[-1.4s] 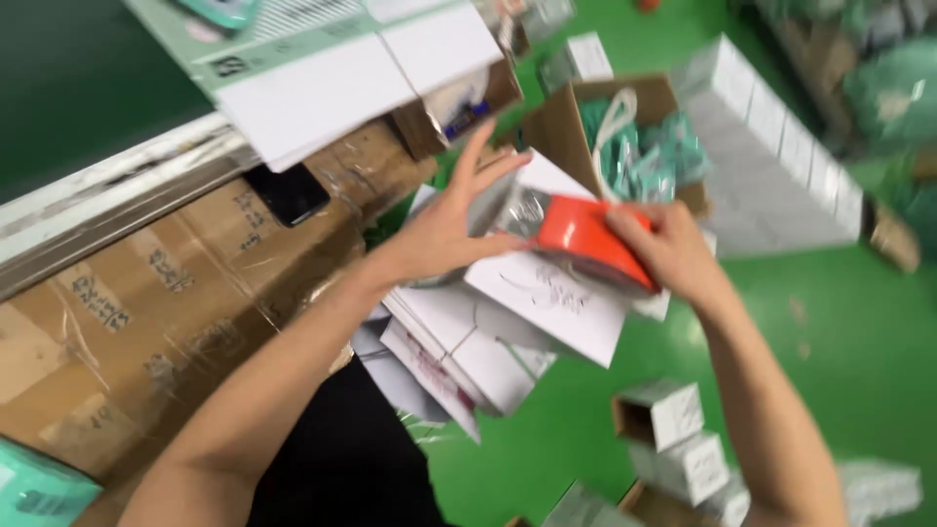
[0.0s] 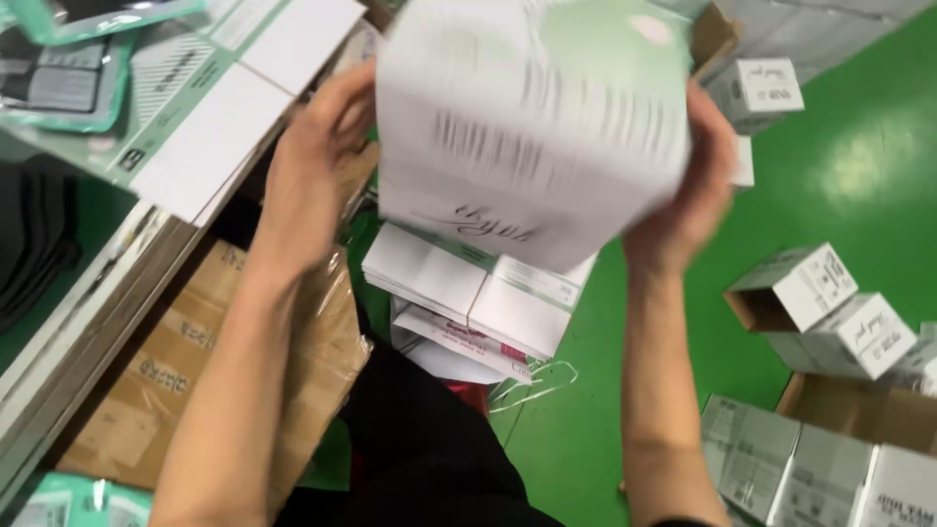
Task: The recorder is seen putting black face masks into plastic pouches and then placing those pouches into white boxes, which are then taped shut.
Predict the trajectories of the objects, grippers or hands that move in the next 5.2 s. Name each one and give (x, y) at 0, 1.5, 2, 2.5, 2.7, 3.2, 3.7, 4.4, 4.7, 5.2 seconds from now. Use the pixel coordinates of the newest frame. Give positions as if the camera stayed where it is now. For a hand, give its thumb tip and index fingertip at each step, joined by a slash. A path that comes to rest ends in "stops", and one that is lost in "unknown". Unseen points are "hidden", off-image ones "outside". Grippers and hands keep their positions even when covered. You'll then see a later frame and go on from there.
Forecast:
white and green carton: (530, 132) (368, 292) stops
stack of black masks: hidden outside (179, 452) outside outside outside (148, 498) (183, 448) (187, 436) outside
left hand: (333, 131)/(389, 88) (38, 284)/(26, 280) (193, 471)/(132, 472) outside outside outside outside (205, 477)/(99, 471) (164, 510)/outside outside
right hand: (681, 156)/(640, 136) (301, 354)/(276, 328) (201, 469)/(122, 433) outside outside outside (211, 424)/(204, 411) (216, 466)/(180, 386) (236, 401)/(219, 372) (101, 505)/(102, 495)

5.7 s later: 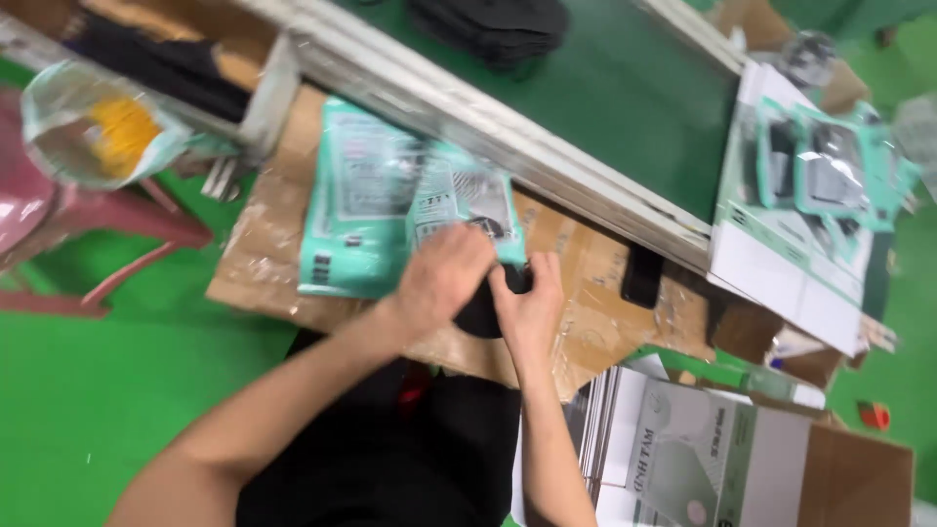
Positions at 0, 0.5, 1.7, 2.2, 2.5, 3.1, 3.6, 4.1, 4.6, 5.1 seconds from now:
stack of black masks: (486, 293) (554, 299) hidden hidden hidden hidden hidden hidden hidden hidden
stack of black masks: hidden hidden (607, 69) (607, 69) (607, 69) (598, 148) (71, 340) (307, 222) (541, 329) (500, 273)
single black mask: hidden hidden hidden hidden hidden hidden (148, 87) (336, 70) hidden hidden
teal plastic pouch: (463, 205) (554, 231) (581, 369) (562, 370) (583, 367) (610, 315) stops
teal plastic pouch: (366, 183) (366, 183) (366, 183) (366, 183) (366, 183) (366, 183) (366, 183) (366, 183) (366, 183) (383, 192)
left hand: (475, 263)/(483, 249) (540, 298)/(531, 273) (600, 316)/(602, 312) (602, 332)/(601, 326) (617, 323)/(620, 304) (563, 136)/(574, 107) (142, 334)/(114, 308) (330, 241)/(307, 198) (519, 348)/(517, 264) (417, 249)/(419, 237)
right hand: (497, 270)/(514, 264) (566, 302)/(593, 292) (672, 358)/(673, 354) (635, 360)/(634, 352) (621, 350)/(627, 339) (638, 293)/(706, 271) (202, 84)/(185, 43) (426, 134)/(425, 135) (507, 336)/(563, 286) (518, 282)/(531, 268)

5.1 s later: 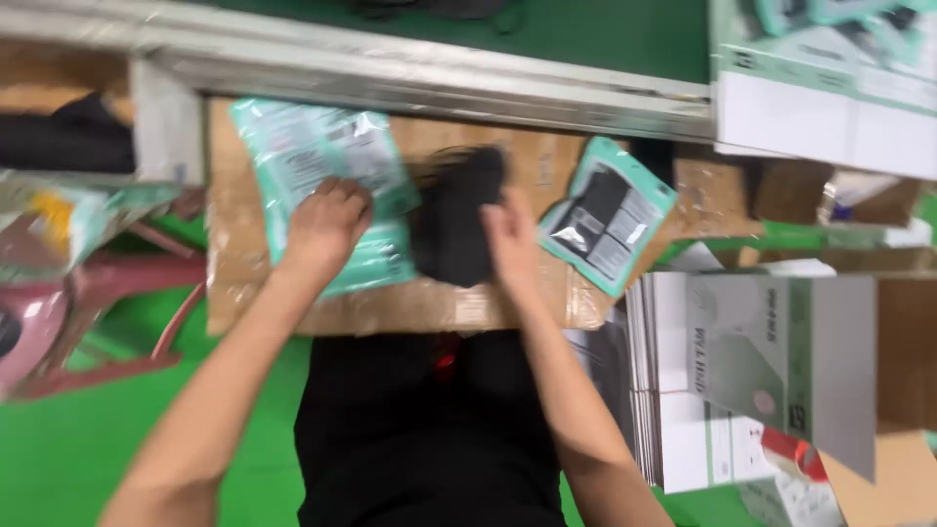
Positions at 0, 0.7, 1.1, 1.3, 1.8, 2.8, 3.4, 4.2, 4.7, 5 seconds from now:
white and green carton: (820, 366) (820, 366) (820, 366) (820, 366) (820, 366) (820, 366) (820, 366) (820, 366) (848, 383) (861, 259)
stack of black masks: (457, 215) (460, 260) (476, 225) (503, 198) hidden hidden hidden hidden hidden hidden
teal plastic pouch: (608, 215) (608, 215) (608, 215) (608, 215) (608, 215) (608, 215) (596, 234) (881, 430) hidden hidden
teal plastic pouch: (325, 168) (418, 174) (387, 156) (444, 200) (502, 260) (594, 246) (524, 209) (910, 467) hidden hidden
filled teal mask pouch: hidden hidden hidden hidden hidden (826, 7) (852, 23) outside hidden hidden
left hand: (369, 218)/(366, 205) (439, 264)/(442, 253) (440, 246)/(429, 240) (478, 277)/(480, 268) (468, 241)/(470, 227) (594, 238)/(559, 180) (525, 217)/(544, 201) (743, 410)/(780, 271) (803, 488)/(851, 469) (818, 164)/(849, 135)
right hand: (488, 217)/(501, 198) (470, 236)/(484, 220) (488, 255)/(500, 234) (491, 261)/(496, 267) (559, 263)/(573, 234) (632, 245)/(672, 236) (835, 104)/(852, 48) (857, 434)/(929, 402) (755, 361)/(754, 351) (899, 329)/(907, 343)

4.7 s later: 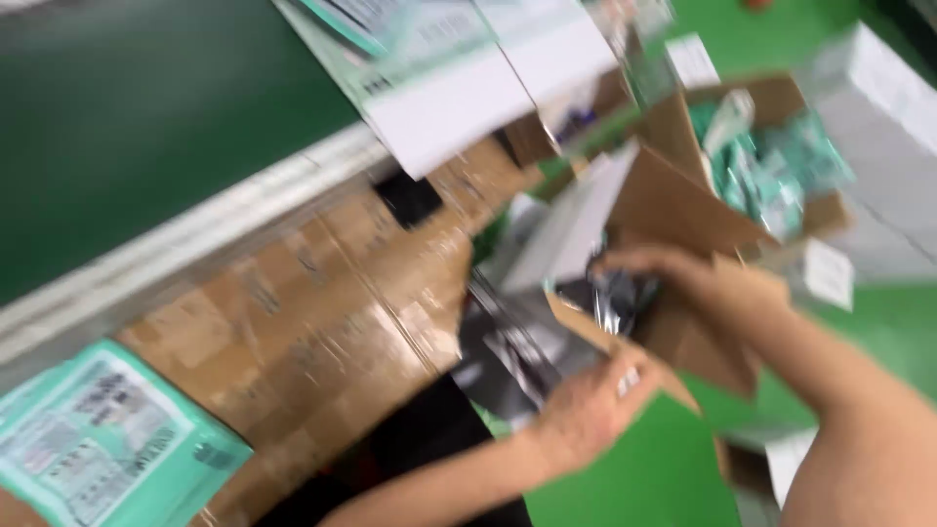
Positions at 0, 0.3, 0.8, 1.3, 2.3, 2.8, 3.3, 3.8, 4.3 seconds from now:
white and green carton: (644, 271) (559, 178) (559, 178) (559, 178) (615, 257) (448, 295) stops
stack of black masks: hidden hidden hidden hidden hidden outside outside (226, 321) (249, 298)
filled teal mask pouch: outside outside outside outside (632, 257) hidden hidden hidden hidden
left hand: (634, 417)/(655, 377) (440, 136)/(434, 101) outside outside (562, 332)/(589, 308) (192, 271)/(181, 242) outside (272, 359)/(161, 290) (268, 327)/(187, 278)
right hand: (602, 268)/(602, 255) (642, 206)/(660, 211) outside outside (655, 251)/(636, 229) (532, 194)/(517, 165) (315, 264)/(293, 195) (263, 341)/(252, 238) (291, 318)/(285, 247)

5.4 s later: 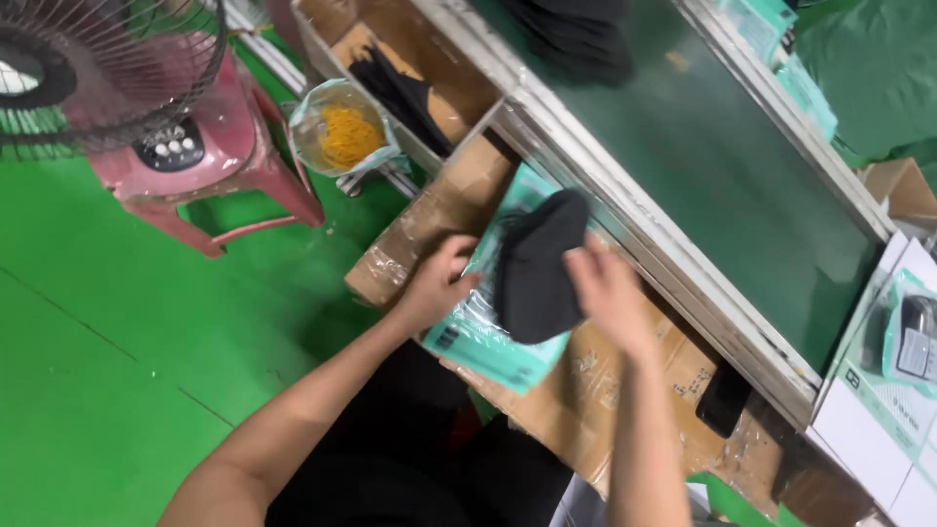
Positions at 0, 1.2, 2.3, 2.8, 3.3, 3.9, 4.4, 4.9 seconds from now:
stack of black masks: (539, 266) (537, 344) (693, 395) hidden hidden hidden hidden hidden
teal plastic pouch: (490, 285) (517, 251) (637, 325) (669, 364) (610, 480) (645, 454) (779, 416) (744, 433)
filled teal mask pouch: (911, 334) (911, 334) (911, 334) (911, 334) (911, 334) (911, 334) outside (803, 497)
left hand: (473, 271)/(469, 247) (522, 318)/(523, 313) (674, 388)/(667, 372) (628, 450)/(616, 393) (622, 490)/(622, 468) (689, 476)/(699, 446) (817, 449)/(818, 416) (773, 435)/(777, 424)
right hand: (584, 251)/(586, 237) (565, 336)/(562, 325) (683, 427)/(676, 420) (688, 453)/(693, 414) unknown

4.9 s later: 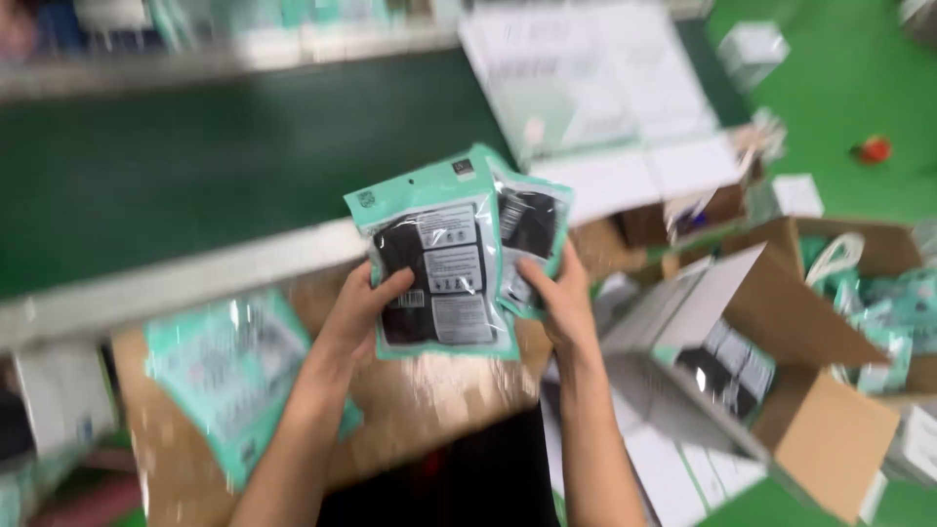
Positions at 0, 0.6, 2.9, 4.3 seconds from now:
stack of black masks: hidden outside (14, 177) (417, 318)
teal plastic pouch: (435, 263) (424, 350) hidden hidden
filled teal mask pouch: (527, 234) (439, 269) hidden hidden
left hand: (403, 272)/(409, 253) (396, 352)/(384, 326) (102, 197)/(79, 167) (400, 356)/(358, 303)
right hand: (529, 255)/(548, 221) (479, 270)/(475, 256) (497, 361)/(488, 330) (446, 332)/(450, 304)

